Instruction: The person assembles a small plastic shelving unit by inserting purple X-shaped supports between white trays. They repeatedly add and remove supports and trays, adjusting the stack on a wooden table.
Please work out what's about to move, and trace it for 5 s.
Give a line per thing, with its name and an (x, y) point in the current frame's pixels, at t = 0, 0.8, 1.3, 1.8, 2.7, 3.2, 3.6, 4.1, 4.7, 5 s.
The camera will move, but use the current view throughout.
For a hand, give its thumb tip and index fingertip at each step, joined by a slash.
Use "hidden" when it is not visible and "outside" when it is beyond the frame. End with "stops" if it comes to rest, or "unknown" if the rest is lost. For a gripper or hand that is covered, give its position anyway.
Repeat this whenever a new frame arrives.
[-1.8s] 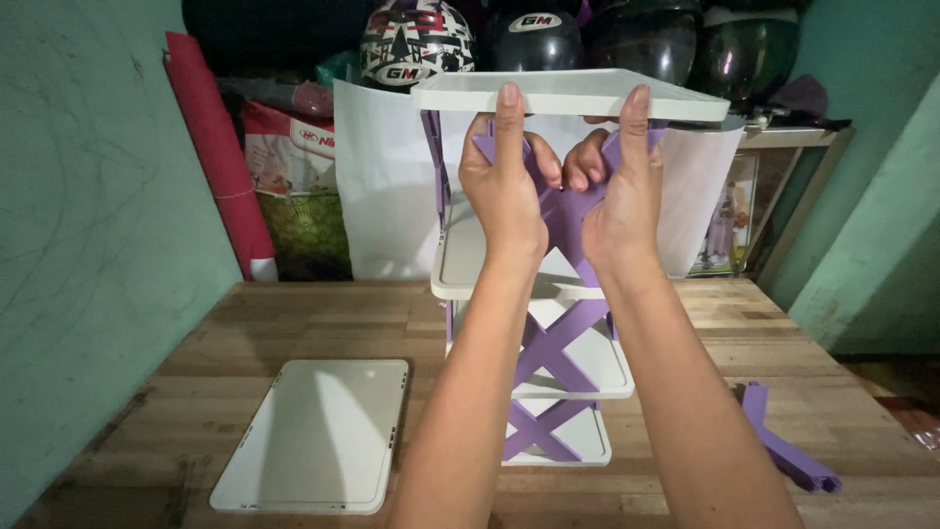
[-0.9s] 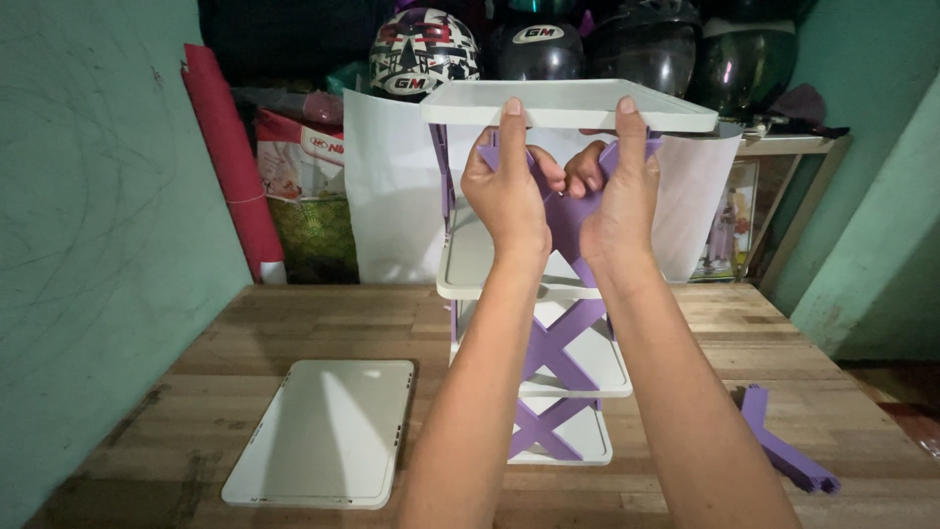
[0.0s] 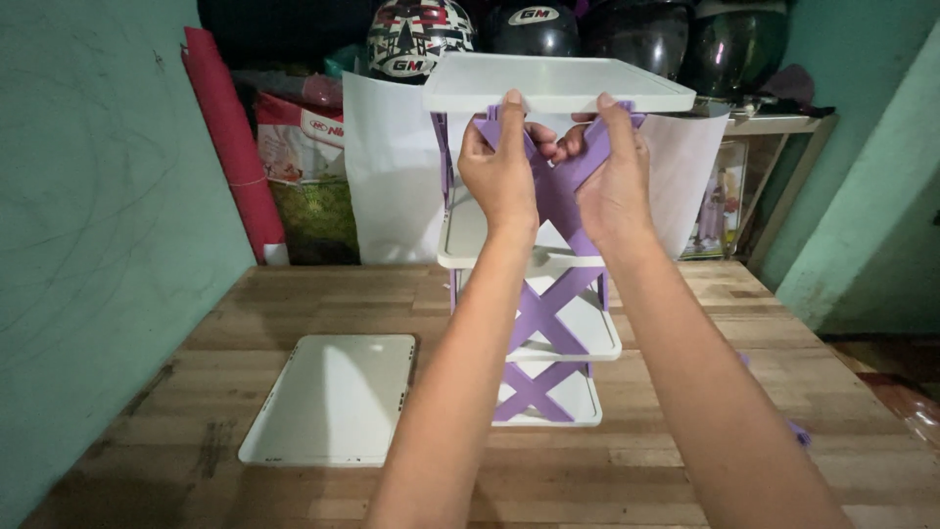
white and purple shelving unit: (540, 287) (530, 299) (529, 303) (544, 314) (521, 290) (508, 288) (529, 285) (556, 293) (552, 293) (541, 292)
purple X-shaped support: (554, 185) (554, 188) (549, 186) (516, 185) (439, 162) stops
left hand: (513, 97)/(519, 117) (608, 226)/(505, 192) (606, 235)/(514, 194) (570, 239)/(484, 185) (469, 218)/(431, 165) (564, 246)/(544, 203) (558, 248)/(547, 219) (541, 250)/(530, 228) (544, 244)/(534, 237) (527, 239)/(519, 236)
right hand: (610, 97)/(584, 116) (626, 228)/(636, 197) (632, 246)/(615, 224) (612, 261)/(602, 247) (599, 220)/(635, 182) (573, 238)/(623, 184) (583, 240)/(632, 186) (588, 247)/(628, 206) (601, 241)/(627, 209) (591, 237)/(611, 206)

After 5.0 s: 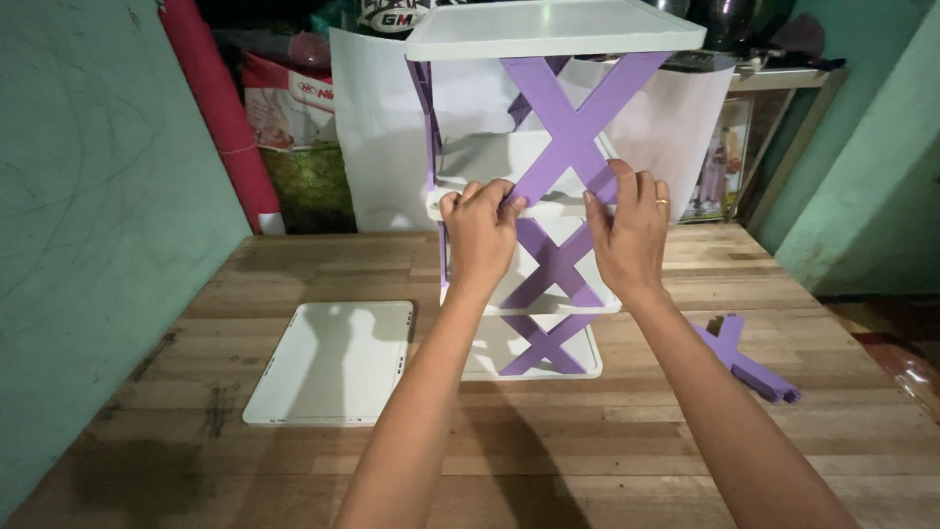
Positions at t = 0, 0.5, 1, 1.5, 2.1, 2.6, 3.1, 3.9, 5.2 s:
white plastic tray: (549, 26) (549, 26) (522, 0) outside (526, 6) (525, 12) (523, 11) outside outside
purple X-shaped support: (573, 137) (573, 137) (556, 123) (561, 112) (561, 119) (562, 126) (562, 129) (559, 134) (567, 139)
left hand: (524, 200)/(516, 197) (532, 195)/(520, 194) (507, 57)/(522, 84) (507, 44)/(529, 69) (520, 41)/(547, 65) (521, 41)/(551, 66) (516, 40)/(550, 64) (505, 30)/(529, 63) (436, 40)/(443, 27)
right hand: (589, 197)/(611, 163) (598, 186)/(613, 167) (639, 41)/(601, 55) (651, 32)/(609, 63) (646, 32)/(609, 53) (647, 31)/(609, 65) (645, 31)/(605, 60) (643, 20)/(612, 54) (689, 38)/(671, 32)

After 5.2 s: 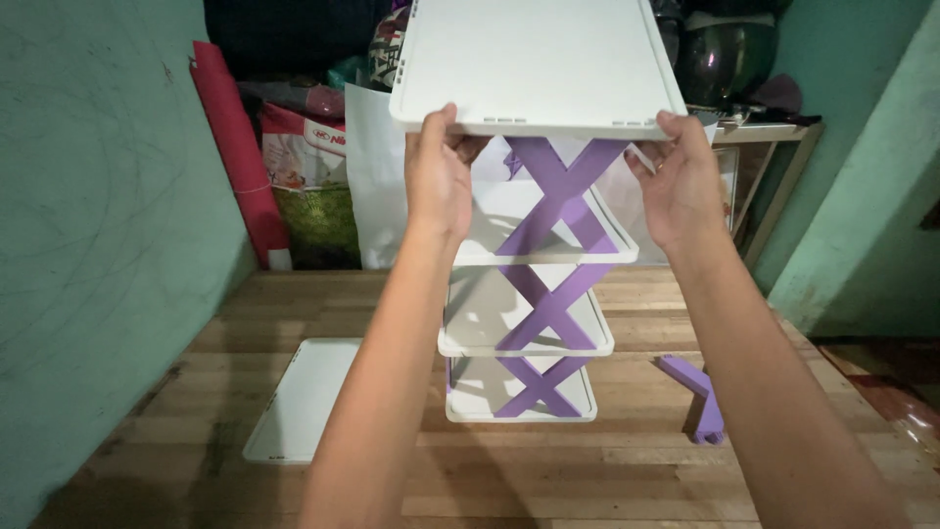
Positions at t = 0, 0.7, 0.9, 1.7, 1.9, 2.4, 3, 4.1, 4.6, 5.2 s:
white plastic tray: (536, 59) (563, 154) (534, 217) (334, 319) (312, 341) (332, 375) (334, 398) (335, 406) stops
left hand: (447, 114)/(452, 101) (437, 224)/(453, 214) (413, 264)/(410, 238) (270, 410)/(271, 388) (229, 427)/(232, 406) (256, 425)/(240, 414) (266, 441)/(252, 436) (270, 448)/(248, 443) (259, 442)/(221, 435) (387, 368)/(371, 342)
right hand: (670, 118)/(655, 109) (705, 238)/(688, 202) (692, 253)/(663, 214) (390, 418)/(423, 356) (375, 421)/(402, 362) (391, 423)/(408, 383) (393, 428)/(406, 397) (395, 432)/(408, 405) (415, 426)/(426, 402) (529, 342)/(528, 321)

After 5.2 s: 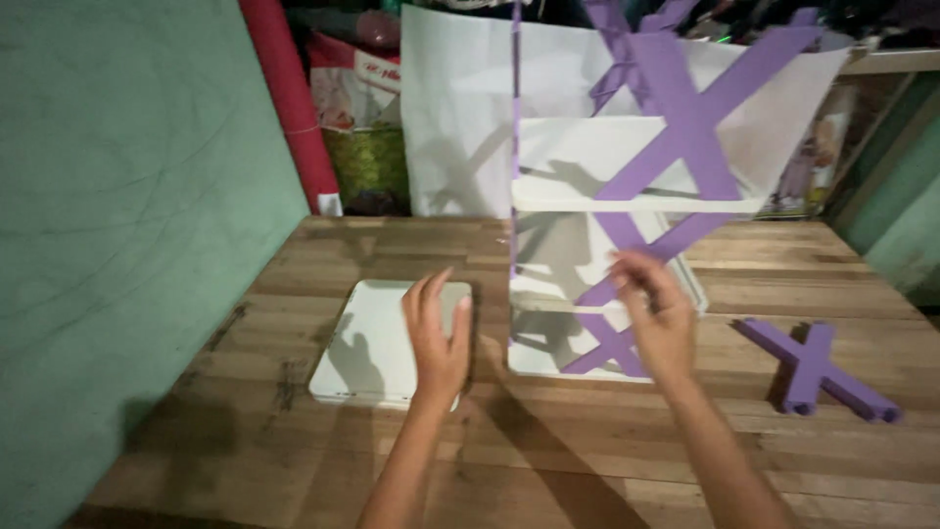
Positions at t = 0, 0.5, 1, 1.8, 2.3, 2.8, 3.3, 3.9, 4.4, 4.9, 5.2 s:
white and purple shelving unit: (617, 242) (599, 247) (594, 252) (592, 253) (594, 254) (594, 252) (602, 247) (613, 245) (618, 248) stops
purple X-shaped support: (690, 121) (690, 121) (667, 130) (665, 131) (666, 132) (672, 128) (670, 124) (653, 123) (654, 125) (643, 122) (647, 119)
left hand: (465, 303)/(448, 275) (606, 185)/(591, 173) (608, 188)/(599, 191) (608, 188)/(596, 194) (605, 185)/(595, 193) (610, 183)/(598, 187) (630, 185)/(602, 172) (649, 170)/(614, 158) (649, 170)/(612, 165) stops
right hand: (618, 280)/(618, 258) (653, 209)/(657, 187) (618, 197)/(621, 194) (614, 191)/(613, 207) (612, 189)/(613, 209) (612, 187)/(613, 210) (634, 219)/(636, 198) (679, 193)/(712, 163) (674, 190)/(711, 159) (677, 178)/(710, 149) (675, 177)/(711, 147)

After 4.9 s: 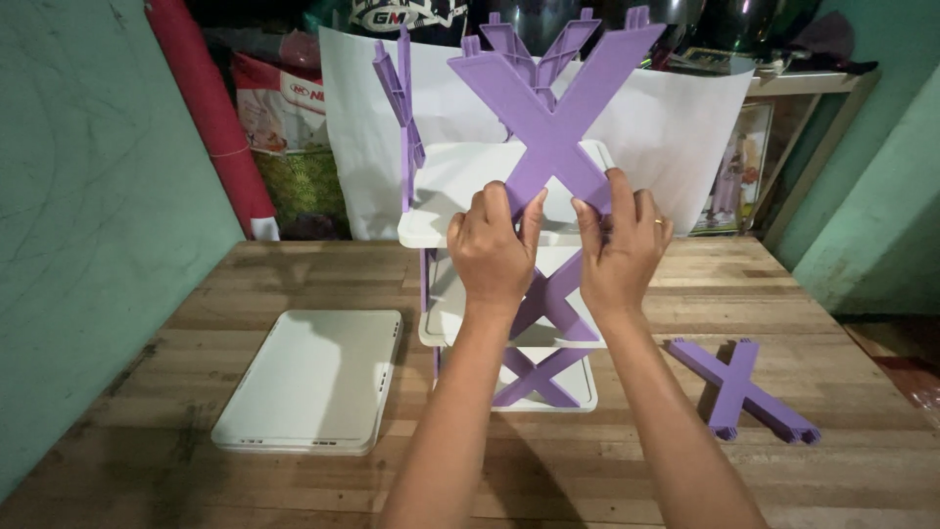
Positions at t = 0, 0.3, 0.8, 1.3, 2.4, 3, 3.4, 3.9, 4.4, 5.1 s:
purple X-shaped support: (554, 143) (557, 140) (564, 145) (589, 136) (770, 337) (747, 366) (745, 377) (740, 377) (743, 379) (732, 376)
left hand: (544, 191)/(506, 200) (544, 191)/(506, 196) (541, 209)/(506, 182) (551, 213)/(523, 167) (752, 396)/(728, 365) (748, 415)/(717, 396) (755, 426)/(723, 412) (758, 430)/(720, 408) (765, 452)/(708, 381) (685, 427)/(654, 379)
right hand: (578, 204)/(608, 173) (575, 203)/(609, 171) (580, 205)/(615, 176) (603, 209)/(633, 183) (798, 395)/(832, 386) (784, 412)/(810, 398) (782, 416)/(805, 405) (778, 416)/(802, 405) (780, 419)/(818, 402) (748, 414)/(773, 390)

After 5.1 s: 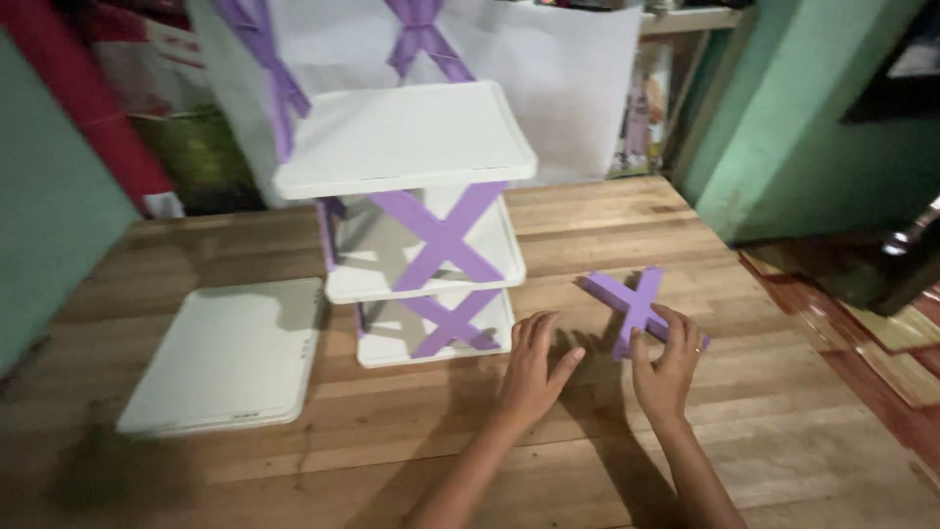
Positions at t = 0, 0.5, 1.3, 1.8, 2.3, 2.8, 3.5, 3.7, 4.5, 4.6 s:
white and purple shelving unit: (419, 235) (419, 235) (387, 236) (384, 235) (372, 232) (355, 250) (380, 239) (391, 236) (402, 235) (402, 235)
purple X-shaped support: (275, 71) (275, 71) (275, 71) (275, 71) (275, 71) (275, 71) (275, 71) (275, 71) (400, 104) (402, 104)
left hand: (581, 350)/(555, 311) (417, 270)/(387, 235) (290, 204)/(277, 176) (304, 211)/(294, 181) (390, 254)/(383, 201) (312, 216)/(273, 167) (313, 210)/(293, 169) (335, 209)/(310, 167) (372, 169)/(335, 169) (374, 168)/(337, 167)
right hand: (637, 332)/(656, 309) (521, 290)/(543, 252) (394, 231)/(368, 178) (418, 217)/(396, 168) (463, 198)/(458, 142) (413, 230)/(409, 165) (467, 183)/(457, 174) (478, 174)/(468, 164) (410, 163)/(446, 154) (410, 162)/(448, 156)

